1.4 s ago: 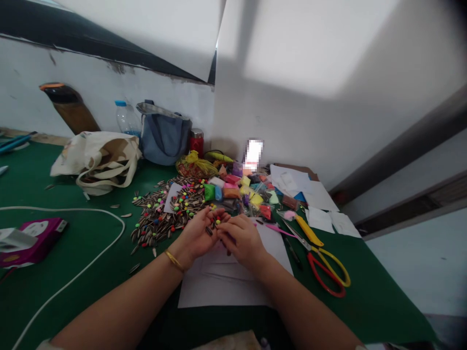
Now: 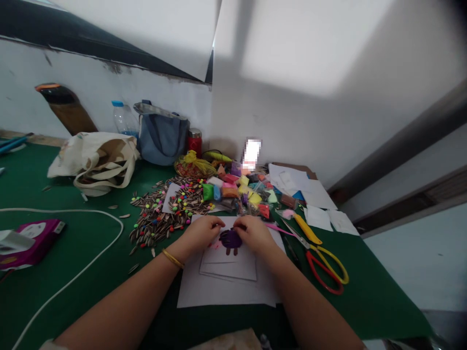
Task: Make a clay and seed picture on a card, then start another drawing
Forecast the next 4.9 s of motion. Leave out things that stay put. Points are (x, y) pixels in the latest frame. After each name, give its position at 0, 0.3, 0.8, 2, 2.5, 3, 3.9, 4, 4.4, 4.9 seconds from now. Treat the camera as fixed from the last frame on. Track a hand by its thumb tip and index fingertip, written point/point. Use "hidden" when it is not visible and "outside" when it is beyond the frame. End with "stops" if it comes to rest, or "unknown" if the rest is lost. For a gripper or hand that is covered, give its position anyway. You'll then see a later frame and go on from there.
left hand: (219, 227)/(225, 227) (217, 230)/(225, 231) (218, 232)/(227, 231) (215, 206)/(231, 214) (231, 221)/(226, 225) (221, 215)/(216, 220) (220, 216)/(216, 220) (220, 216)/(216, 220) (219, 212)/(215, 216) (211, 208)/(217, 210)
right hand: (237, 229)/(233, 228) (235, 228)/(229, 230) (233, 230)/(228, 233) (221, 232)/(218, 229) (232, 224)/(228, 224) (238, 229)/(230, 226) (233, 234)/(229, 237) (232, 234)/(229, 237) (232, 235)/(229, 240) (229, 229)/(224, 224)

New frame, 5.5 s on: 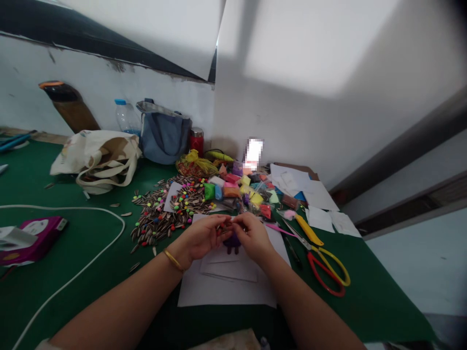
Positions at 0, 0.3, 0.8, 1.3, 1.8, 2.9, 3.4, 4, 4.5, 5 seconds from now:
left hand: (228, 219)/(229, 217) (235, 225)/(228, 229) (231, 223)/(230, 225) (223, 217)/(224, 219) (224, 217)/(224, 220) (213, 228)/(215, 230) (201, 219)/(201, 221) (200, 243)/(200, 245) (220, 202)/(223, 198) (211, 195)/(226, 202)
right hand: (235, 225)/(231, 225) (232, 230)/(232, 226) (238, 234)/(237, 234) (237, 234)/(235, 241) (236, 236)/(235, 241) (262, 227)/(259, 225) (254, 226)/(255, 225) (245, 224)/(244, 222) (235, 208)/(232, 207) (228, 213)/(224, 210)

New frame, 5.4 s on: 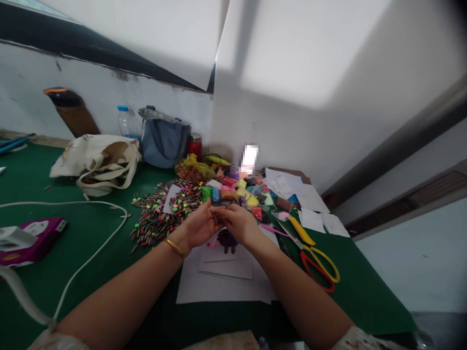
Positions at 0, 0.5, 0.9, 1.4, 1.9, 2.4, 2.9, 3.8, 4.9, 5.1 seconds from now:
left hand: (210, 199)/(226, 207) (208, 202)/(223, 208) (209, 203)/(222, 207) (201, 201)/(216, 205) (201, 201)/(214, 204) (206, 202)/(219, 206) (214, 207)/(220, 209) (227, 228)/(225, 232) (214, 228)/(216, 228) (214, 228)/(216, 228)
right hand: (223, 217)/(214, 212) (220, 218)/(216, 220) (221, 217)/(216, 215) (210, 224)/(208, 221) (222, 210)/(218, 206) (216, 219)/(215, 216) (220, 215)/(218, 215) (236, 229)/(233, 230) (231, 240)/(233, 244) (231, 241)/(231, 242)

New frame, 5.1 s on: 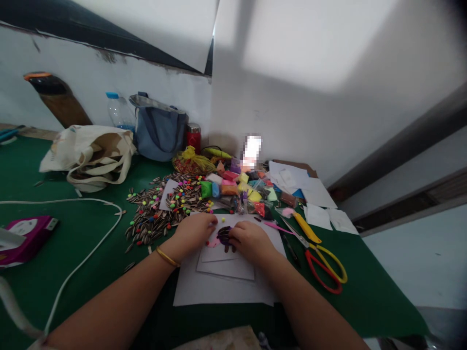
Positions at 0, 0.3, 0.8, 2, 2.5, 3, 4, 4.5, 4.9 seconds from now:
left hand: (213, 225)/(216, 225) (214, 226)/(217, 225) (213, 227)/(219, 226) (221, 209)/(237, 219) (210, 205)/(213, 209) (212, 207)/(212, 210) (212, 206)/(213, 211) (211, 204)/(221, 210) (219, 206)/(231, 215)
right hand: (232, 240)/(232, 240) (238, 238)/(235, 237) (236, 235)/(233, 237) (231, 228)/(226, 227) (238, 234)/(231, 231) (237, 241)/(230, 244) (232, 241)/(229, 245) (234, 228)/(230, 225) (235, 226)/(229, 224)

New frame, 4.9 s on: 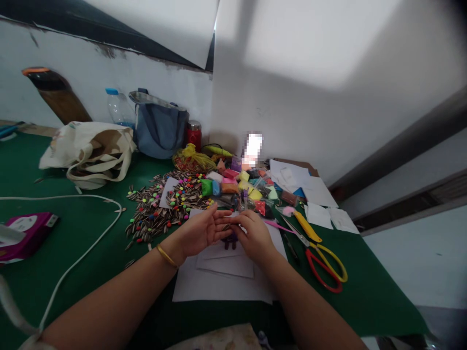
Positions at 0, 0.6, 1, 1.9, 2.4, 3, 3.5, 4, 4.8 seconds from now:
left hand: (219, 204)/(231, 213) (215, 220)/(219, 221) (216, 222)/(220, 224) (213, 200)/(221, 205) (213, 198)/(229, 206) (213, 209)/(216, 213) (212, 211)/(216, 213) (213, 213)/(214, 211) (212, 213)/(217, 207)
right hand: (235, 224)/(229, 222) (239, 222)/(236, 222) (237, 223)/(234, 226) (236, 220)/(230, 219) (235, 221)/(230, 220) (238, 228)/(235, 230) (236, 227)/(234, 230) (241, 220)/(237, 220) (243, 220)/(235, 215)

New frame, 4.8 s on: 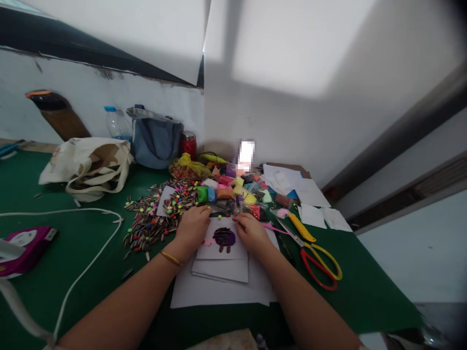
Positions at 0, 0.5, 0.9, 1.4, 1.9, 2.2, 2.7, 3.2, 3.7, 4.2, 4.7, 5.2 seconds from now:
small plastic bag of red clay: (255, 211) (254, 211) (236, 219) (233, 222) (230, 224) (228, 226) (230, 225) (226, 226) (228, 227) (225, 229) (226, 224) (225, 230)
left hand: (209, 219)/(213, 213) (210, 217)/(213, 216) (223, 217)/(225, 219) (225, 220)/(221, 225) (226, 226)/(226, 227) (221, 224)/(227, 219) (226, 225)/(225, 229) (223, 220)/(219, 225) (226, 223)/(219, 228) (226, 227)/(223, 228) (225, 221)/(225, 221) (227, 229)/(216, 229)
right hand: (239, 224)/(231, 220) (254, 215)/(255, 204) (240, 220)/(237, 217) (235, 227)/(234, 217) (232, 228)/(232, 228) (225, 236)/(228, 230) (231, 229)/(232, 220) (228, 230)/(225, 221) (230, 229)/(228, 221) (229, 229)/(229, 229) (235, 222)/(231, 220) (232, 226)/(230, 224)

